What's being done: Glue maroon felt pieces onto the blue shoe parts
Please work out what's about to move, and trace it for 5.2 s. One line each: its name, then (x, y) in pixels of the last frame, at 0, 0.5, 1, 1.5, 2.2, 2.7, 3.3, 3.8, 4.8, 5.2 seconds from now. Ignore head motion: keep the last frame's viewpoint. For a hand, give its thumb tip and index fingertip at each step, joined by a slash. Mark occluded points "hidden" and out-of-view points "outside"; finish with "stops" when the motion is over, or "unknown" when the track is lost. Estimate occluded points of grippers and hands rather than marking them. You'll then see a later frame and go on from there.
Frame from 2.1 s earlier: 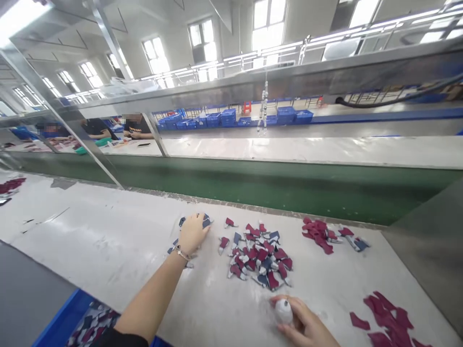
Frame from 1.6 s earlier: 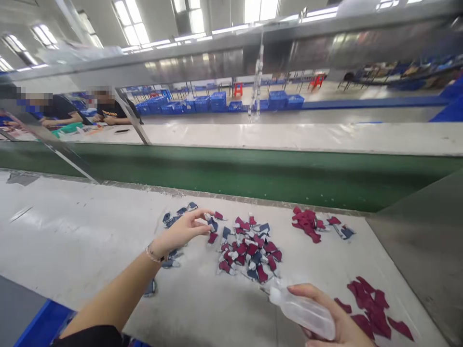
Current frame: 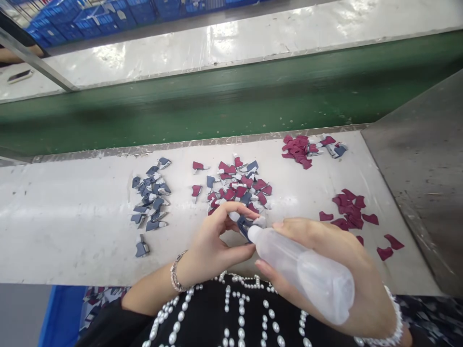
clear plastic glue bottle: (304, 270) (309, 271) (310, 290) (316, 292) (323, 303) (323, 304) (323, 300) (324, 284) (334, 292) (354, 275)
blue and white shoe part: (245, 226) (244, 229) (244, 226) (246, 227) (247, 231) (248, 234) (243, 229) (242, 227) (246, 234) (237, 225)
left hand: (259, 248)/(253, 215) (258, 250)/(252, 216) (255, 247)/(250, 215) (254, 249)/(254, 217) (252, 249)/(254, 219) (254, 254)/(257, 222) (251, 244)/(251, 216) (251, 241)/(248, 214) (257, 251)/(253, 221) (248, 241)/(240, 217)
right hand: (260, 258)/(281, 257) (260, 264)/(276, 259) (259, 277)/(271, 271) (263, 277)/(275, 271) (268, 288)/(290, 287) (265, 285)/(279, 272) (268, 278)/(295, 284) (270, 266)/(303, 276) (273, 269)/(298, 270) (294, 260)/(295, 232)

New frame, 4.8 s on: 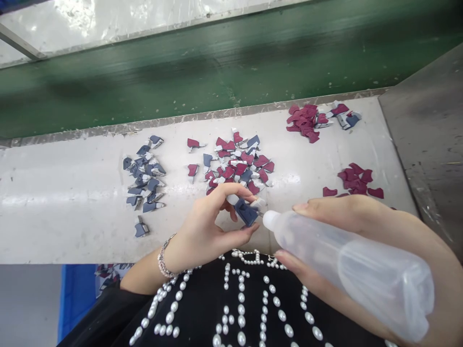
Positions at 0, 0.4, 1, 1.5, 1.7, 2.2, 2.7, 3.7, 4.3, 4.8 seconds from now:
clear plastic glue bottle: (351, 270) (380, 251) (262, 220) stops
blue and white shoe part: (246, 211) (237, 202) (216, 179) (229, 181) (229, 183) (240, 179) (249, 173) (247, 174) (257, 176) (260, 187)
maroon felt piece: (330, 192) (330, 192) (330, 192) (324, 183) (329, 183) (308, 176) (265, 183) (253, 173) (259, 188) (262, 198)
left hand: (258, 228)/(254, 197) (249, 218)/(240, 194) (229, 188)/(215, 173) (243, 188)/(228, 176) (242, 190)/(227, 180) (249, 190)/(237, 178) (251, 181)/(247, 170) (253, 183)/(251, 171) (255, 197)/(256, 187) (257, 209)/(257, 197)
right hand: (278, 247)/(310, 248) (304, 237)/(307, 205) (297, 209)/(288, 190) (315, 185)/(315, 180) (316, 186)/(317, 184) (304, 179)/(297, 184) (270, 183)/(268, 183) (261, 167)/(267, 173) (268, 173)/(263, 184) (271, 189)/(261, 191)

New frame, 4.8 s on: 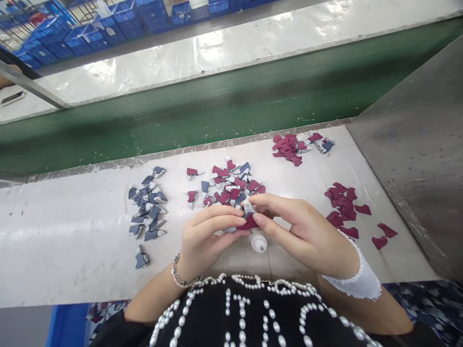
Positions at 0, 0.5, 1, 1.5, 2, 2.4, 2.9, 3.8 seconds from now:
blue and white shoe part: (247, 213) (253, 228) (255, 235) (249, 228) (245, 231) (244, 244) (244, 245) (242, 233)
maroon felt piece: (249, 223) (253, 240) (254, 249) (247, 241) (244, 241) hidden hidden hidden
left hand: (247, 233)/(244, 223) (246, 246)/(249, 240) (248, 253)/(248, 248) (243, 243)/(244, 237) (245, 247)/(241, 221) (243, 253)/(247, 235) (242, 256)/(245, 241) (245, 248)/(244, 229)
right hand: (255, 215)/(248, 217) (261, 232)/(250, 229) (261, 241)/(249, 236) (256, 231)/(243, 231) (256, 239)/(237, 225) (259, 249)/(245, 239) (255, 248)/(252, 254) (254, 236)/(250, 241)

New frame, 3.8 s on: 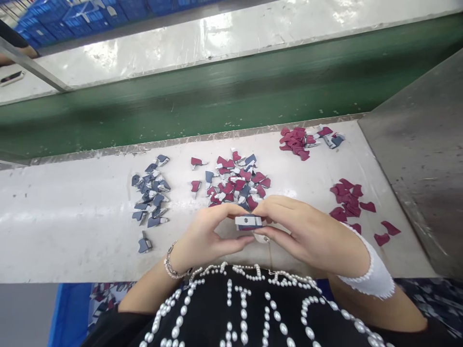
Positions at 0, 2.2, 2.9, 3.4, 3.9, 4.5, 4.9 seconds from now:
clear plastic glue bottle: (262, 237) hidden (287, 210) (278, 237) (283, 241) (284, 242) (283, 252)
blue and white shoe part: hidden (197, 190) (226, 208) (235, 220) stops
left hand: (251, 236)/(250, 218) (190, 176)/(204, 178) (241, 220)/(224, 195) (254, 234)/(230, 207) (256, 235)/(233, 207) (255, 233)/(233, 207) (253, 231)/(231, 207)

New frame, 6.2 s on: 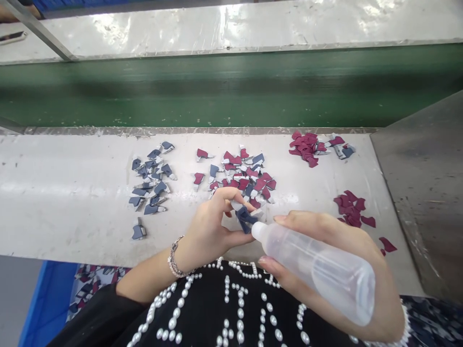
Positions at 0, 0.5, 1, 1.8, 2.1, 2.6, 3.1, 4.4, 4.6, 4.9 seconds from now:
clear plastic glue bottle: (315, 269) (320, 277) (326, 270) (339, 271) (342, 271) (347, 223) (271, 228) (266, 227) stops
blue and white shoe part: (245, 218) (246, 217) (241, 213) (242, 216) (243, 217) (233, 213) (226, 191) (262, 187) (261, 188) (261, 193)
left hand: (260, 234)/(243, 205) (258, 230)/(241, 204) (257, 225)/(237, 200) (262, 233)/(238, 202) (263, 235)/(239, 202) (253, 234)/(227, 199) (242, 202)/(227, 184) (266, 195)/(260, 185) (265, 197)/(262, 186) (269, 202)/(270, 189)
right hand: (260, 251)/(276, 236) (261, 261)/(279, 250) (265, 252)/(282, 243) (273, 241)/(290, 231) (276, 242)/(300, 243) (306, 227)/(313, 195) (261, 235)/(253, 220) (283, 192)/(279, 197) (278, 190)/(282, 195) (279, 190)/(286, 196)

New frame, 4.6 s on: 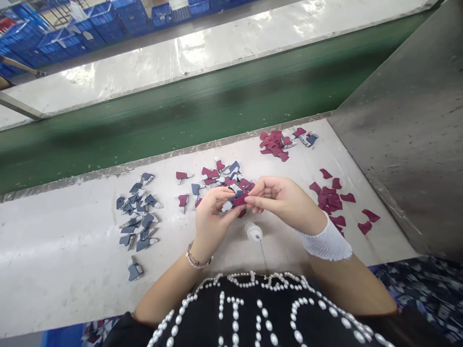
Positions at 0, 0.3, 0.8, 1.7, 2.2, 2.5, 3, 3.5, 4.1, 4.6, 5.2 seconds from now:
clear plastic glue bottle: (253, 231) (253, 231) (253, 231) (253, 231) (253, 231) (253, 231) (253, 231) (257, 224) (303, 219) (281, 230) (274, 232)
blue and white shoe part: (235, 199) (234, 204) (240, 209) (241, 214) (240, 218) (238, 218) hidden hidden hidden hidden hidden
maroon felt piece: (241, 200) (242, 202) (244, 214) (242, 224) (241, 226) hidden hidden hidden hidden hidden hidden
blue and white shoe part: hidden hidden hidden hidden hidden hidden hidden (178, 198) (224, 215) (234, 221) (232, 223)
left hand: (241, 205)/(235, 196) (244, 209)/(240, 198) (246, 222)/(243, 210) (244, 226)/(241, 216) (248, 229)/(239, 226) (246, 230)/(236, 228) (153, 205)/(166, 194) (179, 200)/(172, 196) (237, 228)/(223, 200) (246, 236)/(233, 211) (245, 238)/(234, 213)
right hand: (243, 199)/(251, 202) (244, 199)/(254, 201) (246, 205)/(242, 211) (254, 221)/(239, 213) (249, 222)/(242, 223) (244, 222)/(241, 227) (261, 198)/(252, 193) (254, 230)/(242, 207) (281, 230)/(278, 209) (250, 236)/(264, 226) (244, 236)/(254, 230)

